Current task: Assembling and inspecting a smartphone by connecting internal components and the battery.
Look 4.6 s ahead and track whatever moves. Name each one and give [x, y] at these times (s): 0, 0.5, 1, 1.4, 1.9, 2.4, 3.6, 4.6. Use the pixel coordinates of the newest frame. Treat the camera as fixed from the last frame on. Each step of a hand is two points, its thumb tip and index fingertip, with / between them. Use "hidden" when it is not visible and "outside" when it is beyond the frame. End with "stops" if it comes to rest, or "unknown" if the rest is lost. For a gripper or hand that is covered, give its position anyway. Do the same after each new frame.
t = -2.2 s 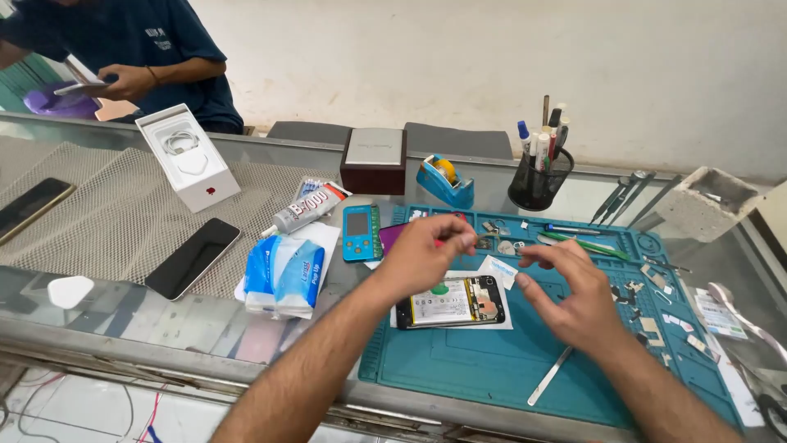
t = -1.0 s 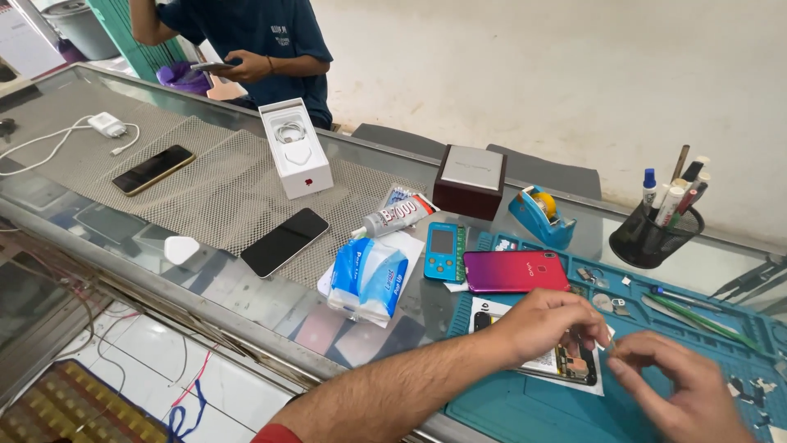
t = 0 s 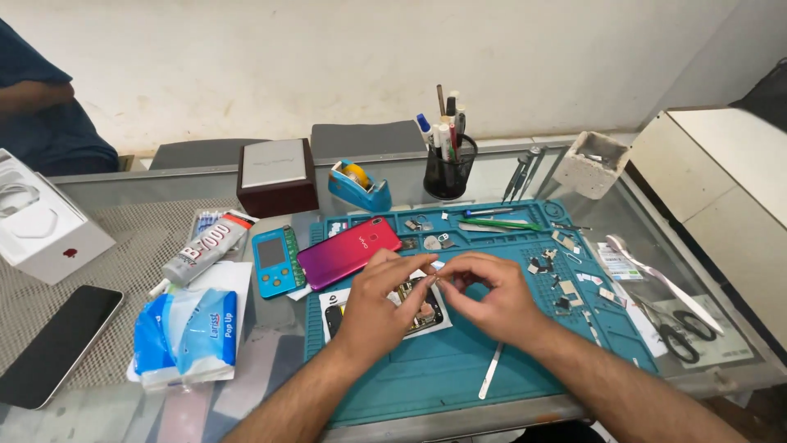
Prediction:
flat metal pry tool: [491, 370] [491, 370] [491, 370] [491, 370] [489, 359] [511, 305] [587, 327] [587, 327]
yellow rubber band: [435, 274] [428, 274] [430, 283] [433, 279] [396, 247] [348, 222] [357, 232] [365, 228]
left hand: [434, 281]/[438, 255] [428, 285]/[431, 275] [428, 293]/[433, 294] [422, 287]/[430, 292] [391, 246]/[399, 243] [353, 230]/[351, 226] [345, 231]/[360, 230] [355, 234]/[358, 224]
right hand: [440, 284]/[438, 273] [437, 280]/[438, 264] [437, 282]/[427, 271] [439, 278]/[439, 275] [520, 324]/[495, 317] [529, 294]/[514, 285] [546, 196]/[543, 200] [523, 192]/[526, 195]

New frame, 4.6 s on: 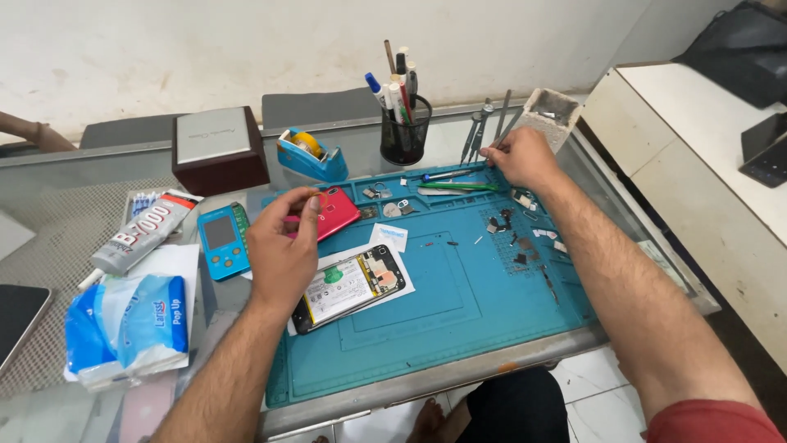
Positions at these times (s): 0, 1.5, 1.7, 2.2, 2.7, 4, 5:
opened smartphone with exposed battery: [347, 289] [347, 284] [349, 283] [364, 284] [362, 264] [356, 260] [382, 249]
yellow rubber band: [322, 194] hidden hidden hidden hidden hidden [261, 296]
left hand: [311, 202]/[314, 191] [325, 329]/[311, 268] [326, 330]/[317, 268] [345, 329]/[329, 262] [340, 299]/[317, 244] [338, 293]/[320, 244] [366, 265]/[391, 267]
right hand: [485, 155]/[488, 158] [391, 299]/[368, 244] [386, 300]/[361, 245] [400, 304]/[377, 242] [391, 286]/[392, 223] [391, 278]/[383, 206] [404, 247]/[409, 185]

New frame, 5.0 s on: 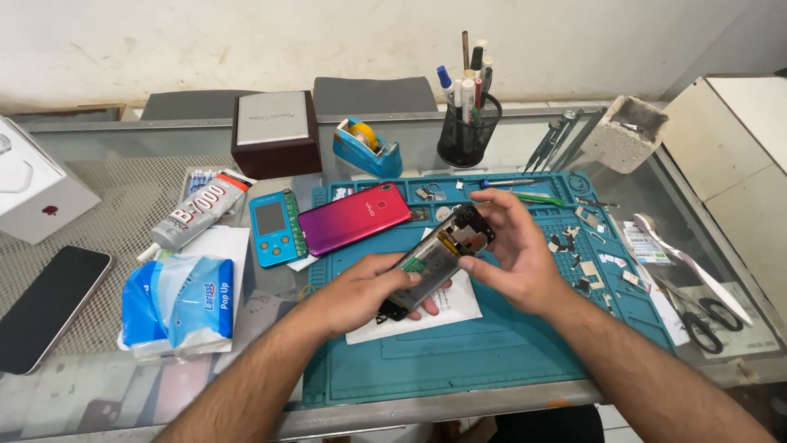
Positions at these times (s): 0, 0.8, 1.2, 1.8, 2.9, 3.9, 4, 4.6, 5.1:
opened smartphone with exposed battery: [434, 261] [434, 258] [433, 258] [419, 249] [410, 247] stops
left hand: [418, 278]/[442, 281] [415, 270]/[446, 269] [412, 252]/[445, 270] [428, 289]/[413, 209] [443, 292]/[410, 209] [446, 293]/[416, 212] stops
right hand: [458, 261]/[471, 195] [466, 248]/[470, 199] [464, 246]/[469, 198] [467, 241]/[469, 224] [438, 262]/[433, 257] [437, 268]/[435, 262] stops

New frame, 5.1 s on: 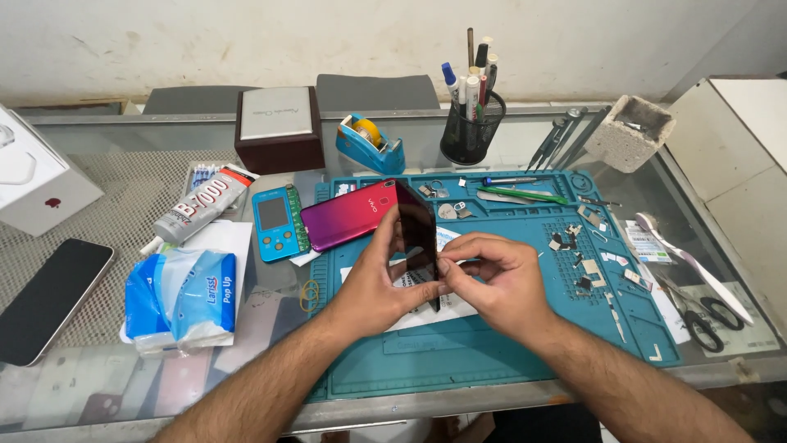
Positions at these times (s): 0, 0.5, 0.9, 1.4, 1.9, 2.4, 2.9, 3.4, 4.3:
opened smartphone with exposed battery: [418, 242] [418, 243] [417, 243] [417, 242] [418, 239] [407, 236] [398, 233] [397, 231] [412, 262]
left hand: [451, 290]/[423, 210] [450, 289]/[422, 211] [450, 289]/[422, 208] [452, 288]/[414, 205] [450, 285]/[396, 198] [442, 274]/[384, 195] [426, 254]/[385, 191] [424, 251]/[382, 189] [418, 269]/[427, 257]
right hand: [441, 264]/[440, 260] [441, 264]/[440, 258] [440, 264]/[440, 259] [446, 262]/[442, 255] [448, 259]/[443, 251] [467, 237]/[454, 243] [462, 228]/[446, 224] [466, 231]/[454, 230] [560, 181]/[571, 158]

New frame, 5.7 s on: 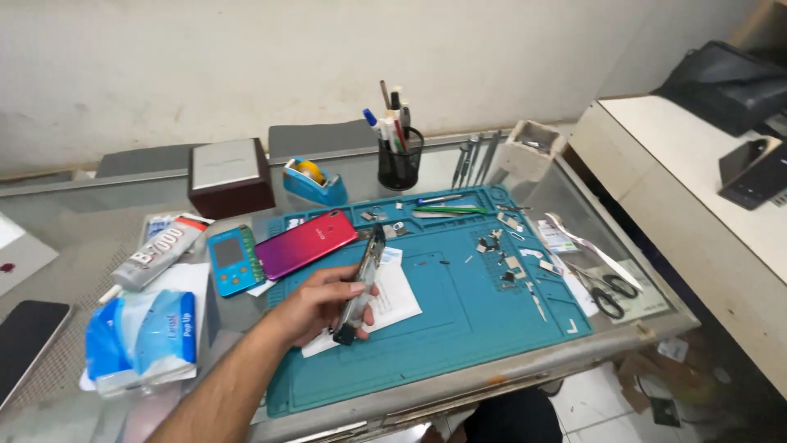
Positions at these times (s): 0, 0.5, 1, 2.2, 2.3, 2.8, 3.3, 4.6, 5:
opened smartphone with exposed battery: [360, 283] [368, 281] [370, 271] [378, 273] [378, 275] [372, 278] [364, 278] [363, 286] [362, 288]
left hand: [363, 288]/[379, 278] [375, 289]/[385, 270] [377, 278]/[389, 260] [381, 278]/[390, 257] [383, 281]/[391, 257] [371, 268]/[394, 270] [360, 276]/[387, 278] [354, 289]/[379, 277] [366, 292]/[379, 268]

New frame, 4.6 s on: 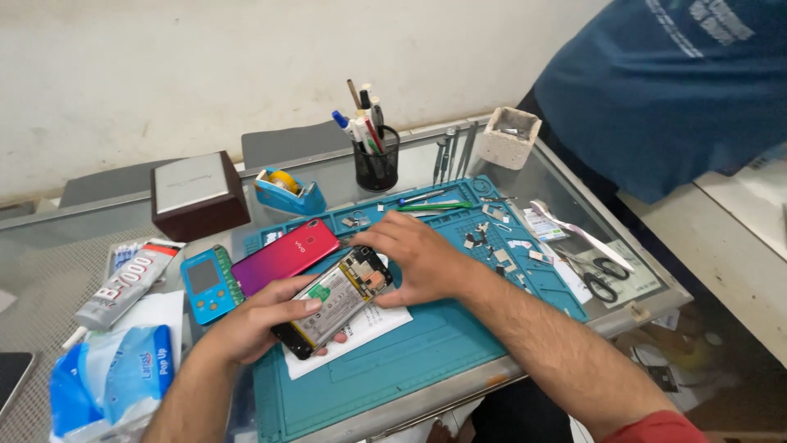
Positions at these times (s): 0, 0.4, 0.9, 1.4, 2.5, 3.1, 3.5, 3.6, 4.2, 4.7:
opened smartphone with exposed battery: [332, 302] [332, 303] [333, 300] [330, 297] [328, 281] stops
small white and blue wipe packet: [362, 266] [362, 266] [362, 266] [362, 266] [362, 266] [362, 266] [359, 264] [363, 263] [394, 226] [394, 225]
left hand: [320, 308]/[350, 289] [333, 310]/[349, 280] [337, 316]/[354, 280] [319, 287]/[347, 274] [353, 302]/[324, 244] stops
right hand: [369, 299]/[351, 245] [376, 298]/[349, 243] [376, 292]/[350, 242] [376, 287]/[347, 238] [359, 267]/[349, 215] [379, 248]/[376, 263] [379, 259]/[373, 244] [375, 265]/[372, 246] [391, 223]/[384, 216] [394, 218]/[390, 211]

